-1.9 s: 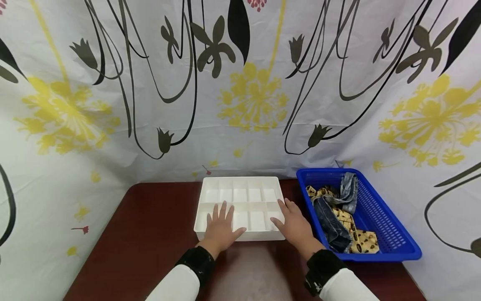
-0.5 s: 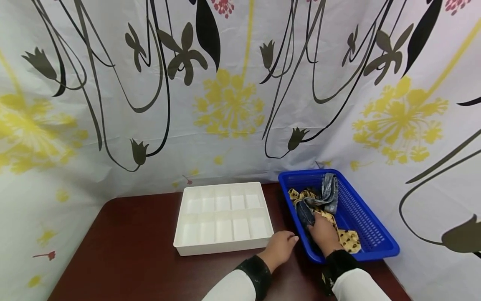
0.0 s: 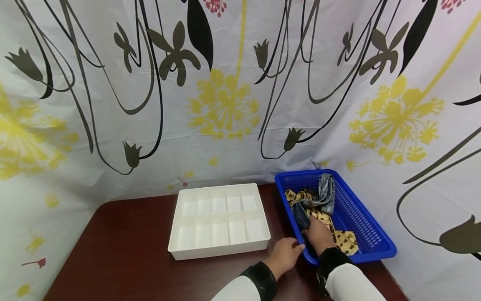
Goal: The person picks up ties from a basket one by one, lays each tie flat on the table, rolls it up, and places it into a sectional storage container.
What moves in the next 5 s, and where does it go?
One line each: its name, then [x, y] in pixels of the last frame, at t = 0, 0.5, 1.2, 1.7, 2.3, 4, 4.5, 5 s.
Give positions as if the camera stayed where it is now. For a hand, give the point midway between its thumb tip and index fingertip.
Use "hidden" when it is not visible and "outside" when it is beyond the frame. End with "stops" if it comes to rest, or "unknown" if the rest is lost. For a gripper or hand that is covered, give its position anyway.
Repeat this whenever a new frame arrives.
gray floral tie: [304, 211] [304, 208] [306, 206] [307, 208] [316, 183] [323, 125] [339, 170] [290, 240]
left hand: [306, 248] [307, 249] [307, 249] [306, 249] [305, 249] [282, 210] [228, 209] [197, 242]
right hand: [310, 226] [304, 229] [306, 227] [315, 213] [323, 178] unknown

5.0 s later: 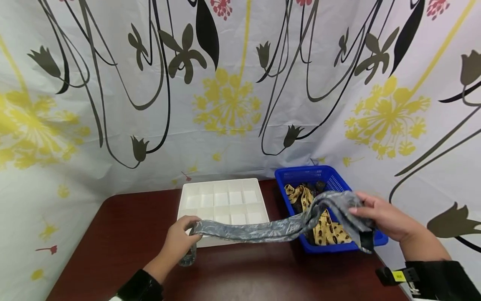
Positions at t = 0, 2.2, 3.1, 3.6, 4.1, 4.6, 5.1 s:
gray floral tie: [289, 227] [262, 270] [259, 272] [269, 269] [276, 268] [272, 269] [272, 270]

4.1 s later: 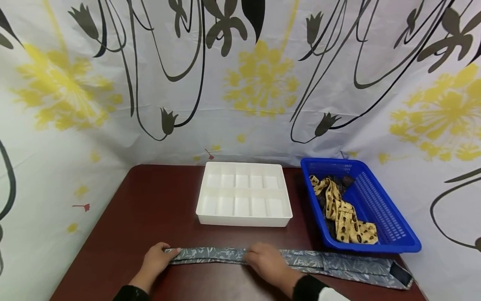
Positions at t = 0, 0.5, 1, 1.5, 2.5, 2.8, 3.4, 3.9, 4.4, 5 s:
gray floral tie: [292, 260] [287, 260] [287, 261] [289, 261] [293, 260] [293, 260] [293, 260] [296, 260] [299, 261] [302, 262]
left hand: [176, 251] [175, 254] [177, 251] [187, 249] [195, 256] [195, 256] [196, 254] [203, 249] [213, 247] [217, 255]
right hand: [249, 261] [219, 257] [211, 258] [201, 255] [205, 251] [207, 252] [208, 251] [212, 254] unknown

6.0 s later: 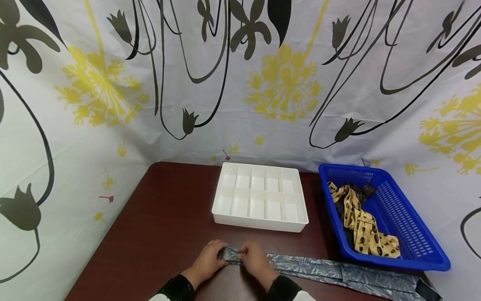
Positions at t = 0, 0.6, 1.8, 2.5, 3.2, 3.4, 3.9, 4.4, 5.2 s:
left hand: [231, 258] [233, 257] [238, 259] [241, 261] [239, 260] [240, 260] [242, 261] [239, 262] [243, 259]

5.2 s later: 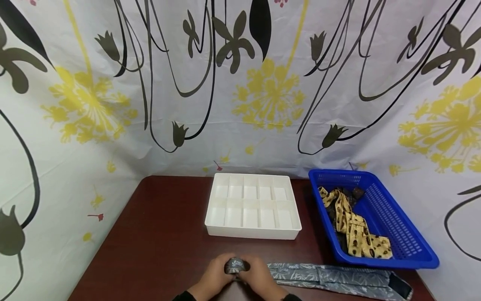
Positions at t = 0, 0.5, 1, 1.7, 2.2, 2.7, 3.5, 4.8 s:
gray floral tie: [313, 277] [311, 275] [309, 275] [308, 274] [306, 274] [304, 273] [303, 273] [300, 274]

